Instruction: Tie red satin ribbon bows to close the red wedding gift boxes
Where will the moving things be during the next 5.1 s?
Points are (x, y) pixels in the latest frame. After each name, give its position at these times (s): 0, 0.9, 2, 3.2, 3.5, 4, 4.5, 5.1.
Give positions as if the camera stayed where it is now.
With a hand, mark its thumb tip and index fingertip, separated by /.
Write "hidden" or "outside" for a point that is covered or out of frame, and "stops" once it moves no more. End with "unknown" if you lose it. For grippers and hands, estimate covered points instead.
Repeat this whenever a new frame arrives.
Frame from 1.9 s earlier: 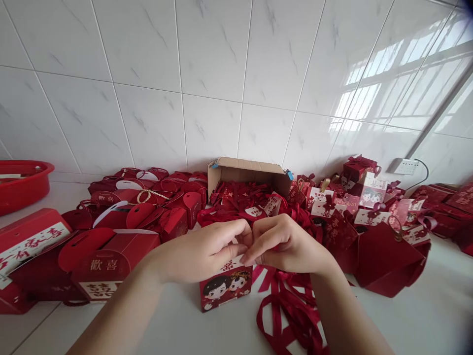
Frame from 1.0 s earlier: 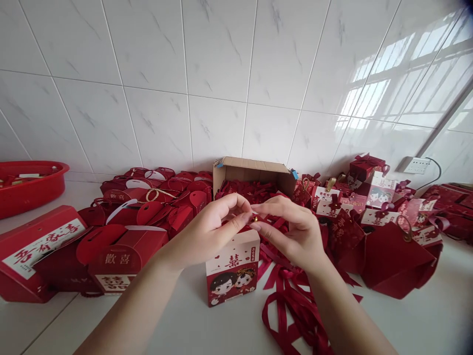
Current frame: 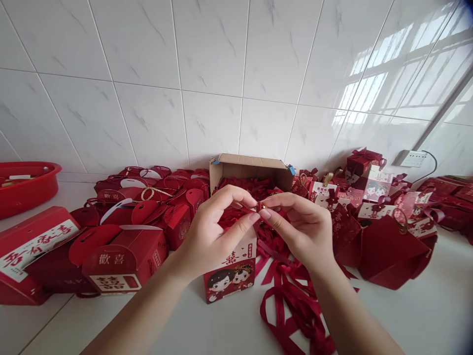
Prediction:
red and white cartoon couple gift box: (230, 273) (230, 273) (230, 273) (230, 273) (230, 273) (240, 241) (234, 227) (240, 229)
short red handle strap: (256, 209) (218, 186) (262, 208) (253, 217) (271, 222) (273, 254) (266, 227) (262, 233)
left hand: (255, 214)/(256, 210) (221, 195)/(204, 191) (268, 222)/(268, 226) (253, 222)/(256, 230) (227, 259)/(232, 215) (241, 224)/(240, 220) (237, 196)/(231, 211) (254, 222)/(257, 226)
right hand: (263, 215)/(263, 208) (285, 188)/(280, 191) (266, 211)/(270, 209) (259, 222)/(273, 208) (280, 226)/(290, 220) (288, 253)/(288, 253) (269, 229)/(272, 227) (265, 228)/(263, 232)

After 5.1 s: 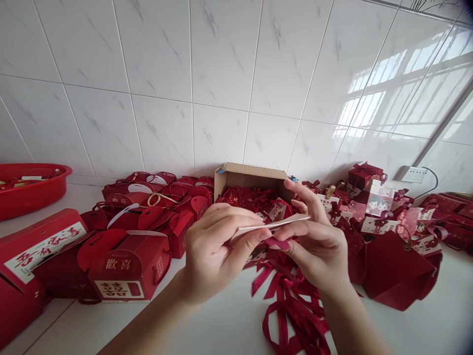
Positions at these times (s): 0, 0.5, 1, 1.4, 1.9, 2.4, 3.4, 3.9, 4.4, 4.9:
red and white cartoon couple gift box: (262, 237) (273, 238) (277, 227) (265, 252) (256, 266) (278, 248) (277, 229) (286, 228) (291, 230) (279, 223)
short red handle strap: (272, 243) (270, 240) (262, 217) (223, 227) (224, 227) (241, 269) (246, 227) (248, 228) (254, 263) (252, 278)
left hand: (264, 231)/(268, 235) (277, 253)/(270, 237) (262, 224)/(246, 199) (232, 228)/(223, 234) (228, 214)/(219, 186) (253, 250)/(250, 254) (255, 214)/(259, 218) (254, 220)/(257, 224) (263, 255)/(276, 259) (265, 254)/(267, 241)
right hand: (274, 237)/(273, 242) (275, 236)/(289, 218) (275, 211)/(289, 218) (259, 236)/(277, 238) (246, 273)/(263, 264) (263, 271)/(275, 267) (268, 242)/(278, 246) (273, 245)/(283, 248) (280, 254)/(286, 260) (273, 250)/(277, 261)

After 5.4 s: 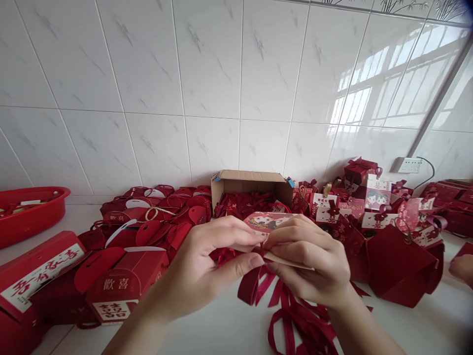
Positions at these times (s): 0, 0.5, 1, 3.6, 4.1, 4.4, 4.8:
short red handle strap: (249, 284) (249, 258) (249, 250) hidden hidden hidden hidden
plain red gift box: hidden hidden hidden outside (94, 313) (156, 291) (214, 270)
left hand: (259, 260)/(272, 251) (247, 251)/(267, 245) (255, 246)/(269, 239) unknown
right hand: (268, 255)/(274, 263) (271, 242)/(276, 252) (267, 239)/(278, 250) unknown

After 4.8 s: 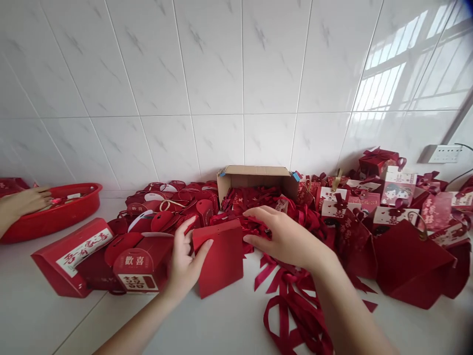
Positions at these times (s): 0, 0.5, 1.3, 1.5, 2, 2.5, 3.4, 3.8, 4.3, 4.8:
plain red gift box: (220, 257) (223, 263) (222, 278) (224, 277) (219, 275) (225, 277) stops
white illustrated wedding card: (282, 204) (282, 204) (279, 198) (270, 190) (228, 260) (216, 260) stops
left hand: (210, 239)/(193, 217) (210, 242)/(211, 238) (206, 254)/(207, 251) (206, 253)/(206, 242) (202, 248)/(207, 245) (206, 252)/(195, 234) (208, 254)/(202, 240) stops
right hand: (250, 236)/(243, 217) (238, 230)/(237, 233) (277, 203)/(279, 200) (276, 194)/(278, 191) (236, 248)/(228, 241) (221, 249)/(218, 247) (215, 252)/(223, 248) stops

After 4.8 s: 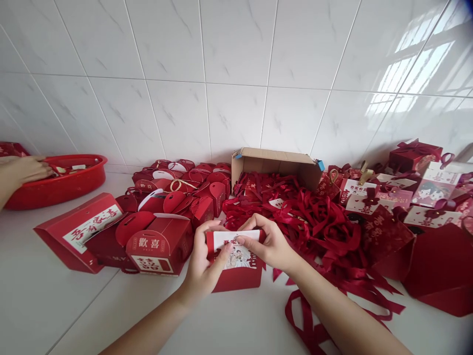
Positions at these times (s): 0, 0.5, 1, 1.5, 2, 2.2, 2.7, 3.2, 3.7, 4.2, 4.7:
plain red gift box: (236, 263) (233, 267) (233, 263) (232, 266) (235, 266) (234, 266) (237, 266) (236, 266) (244, 274) (304, 354) (317, 354)
white illustrated wedding card: (236, 249) (234, 256) (234, 254) (233, 254) (235, 253) (234, 253) (235, 252) (235, 252) (244, 267) outside outside
second red handle strap: hidden hidden hidden (253, 198) (285, 220) (287, 222) (296, 233) (306, 239) (330, 257) (334, 273) (341, 281)
left hand: (227, 242)/(219, 226) (227, 244)/(225, 244) (227, 243)/(226, 245) (227, 244)/(225, 244) (229, 242)/(225, 241) (229, 243)/(224, 239) (230, 244)/(224, 240) (230, 243)/(225, 239) (235, 261)/(234, 261) outside/(318, 353) (316, 354)/(316, 341)
right hand: (238, 240)/(246, 238) (254, 187)/(248, 204) (238, 195)/(240, 192) (250, 191)/(251, 191) (289, 232)/(295, 231) (292, 240)/(290, 230) (300, 252)/(296, 244) (295, 251)/(294, 251) (308, 272)/(302, 268) (331, 289)/(320, 284) (337, 275)/(324, 280)

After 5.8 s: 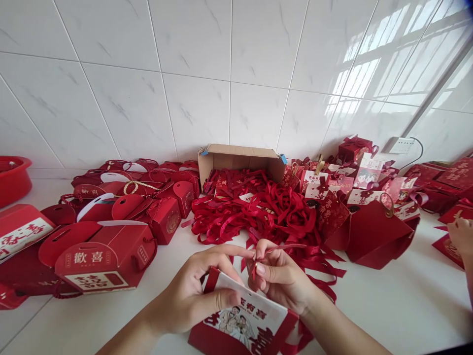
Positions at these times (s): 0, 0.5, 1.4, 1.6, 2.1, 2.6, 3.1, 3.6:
plain red gift box: (242, 320) (242, 319) (239, 320) (239, 317) (232, 309) (233, 281) (229, 290) (230, 292)
white illustrated wedding card: (244, 315) (246, 315) (245, 316) (243, 312) (237, 293) (236, 265) (236, 271) (237, 274)
second red handle strap: (266, 253) (269, 244) (291, 267) (289, 264) (302, 263) (280, 299) (260, 299) (259, 298)
left hand: (240, 297)/(237, 293) (237, 302)/(236, 294) (241, 301)/(240, 295) (239, 294)/(238, 289) (232, 273)/(232, 271) (232, 256)/(231, 252) (231, 271)/(235, 261) (232, 279)/(237, 265)
right hand: (258, 269)/(261, 262) (259, 266)/(257, 254) (256, 272)/(257, 262) (257, 268)/(257, 263) (265, 253)/(267, 255) (254, 265)/(249, 268) (254, 266)/(242, 268) (255, 264)/(245, 264)

